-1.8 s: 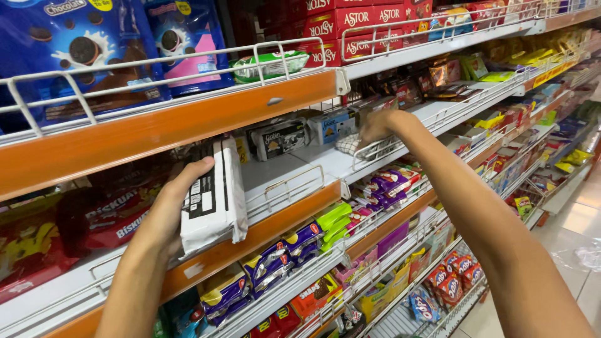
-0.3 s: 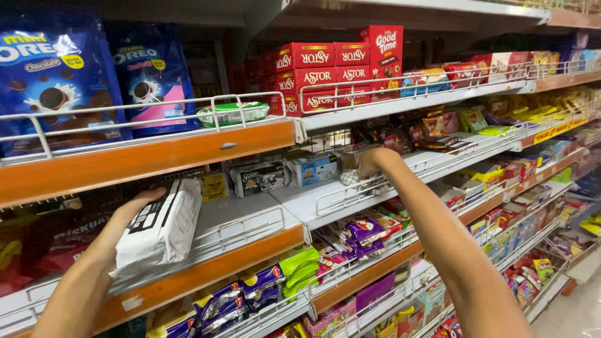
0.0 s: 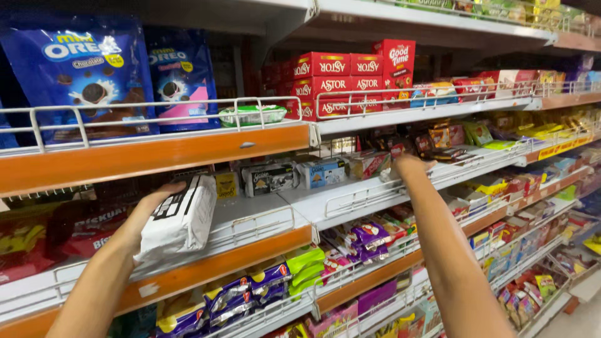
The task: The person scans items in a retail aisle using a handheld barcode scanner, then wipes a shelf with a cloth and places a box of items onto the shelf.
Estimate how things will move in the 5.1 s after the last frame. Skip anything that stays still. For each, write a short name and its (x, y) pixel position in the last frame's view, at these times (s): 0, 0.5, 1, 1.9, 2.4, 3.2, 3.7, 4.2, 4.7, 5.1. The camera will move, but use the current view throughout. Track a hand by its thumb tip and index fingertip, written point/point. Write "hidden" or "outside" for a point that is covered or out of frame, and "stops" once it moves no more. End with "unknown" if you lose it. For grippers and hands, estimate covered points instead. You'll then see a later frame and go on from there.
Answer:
white and black snack pack: (180, 219) (182, 219) (180, 220) (181, 219) (198, 214) outside outside outside outside outside
checkered cloth: (390, 175) (402, 176) (394, 168) (406, 164) (328, 192) (204, 215) (72, 295) outside outside outside
left hand: (176, 189)/(188, 194) (179, 188)/(191, 191) (177, 187)/(189, 196) (179, 182)/(192, 194) (193, 183)/(205, 194) (129, 328)/(120, 263) outside outside outside outside
right hand: (395, 174)/(401, 160) (395, 179)/(407, 166) (398, 174)/(403, 158) (409, 163)/(411, 147) (325, 197)/(325, 189) (192, 207)/(193, 204) (15, 287)/(9, 303) outside outside outside

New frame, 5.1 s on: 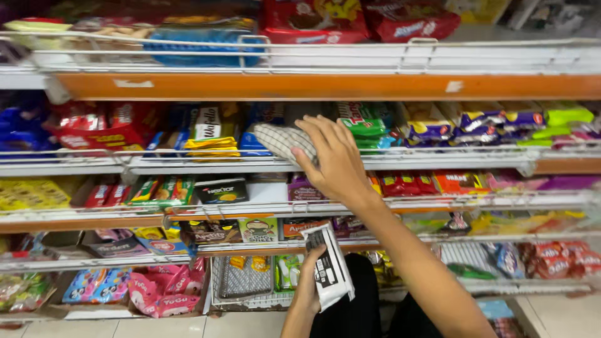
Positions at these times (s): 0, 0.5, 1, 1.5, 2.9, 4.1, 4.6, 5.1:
white and black snack pack: (329, 266) (434, 286) (520, 313) (517, 308) (546, 297) outside outside outside
checkered cloth: (285, 143) hidden hidden hidden hidden (357, 103) stops
black barcode scanner: hidden (521, 301) hidden hidden outside outside outside outside
left hand: (322, 244)/(330, 244) (435, 269)/(443, 267) (528, 302)/(523, 301) (522, 302)/(516, 297) (517, 305)/(540, 271) outside outside outside
right hand: (297, 152)/(300, 123) (465, 279)/(471, 271) outside/(500, 336) (483, 323)/(488, 322) (561, 336)/(549, 328) outside outside outside

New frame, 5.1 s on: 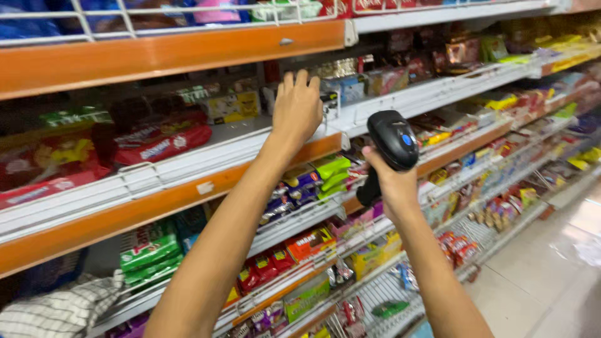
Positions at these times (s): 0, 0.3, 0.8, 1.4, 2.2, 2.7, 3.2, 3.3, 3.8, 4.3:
white and black snack pack: (326, 105) (263, 113) hidden hidden hidden hidden hidden hidden hidden hidden
black barcode scanner: (388, 148) (389, 245) outside outside outside outside outside outside outside outside
left hand: (316, 100)/(315, 85) (337, 222)/(337, 216) outside outside outside outside outside outside outside outside
right hand: (365, 152)/(369, 146) (373, 244)/(377, 238) outside outside outside outside outside outside outside outside

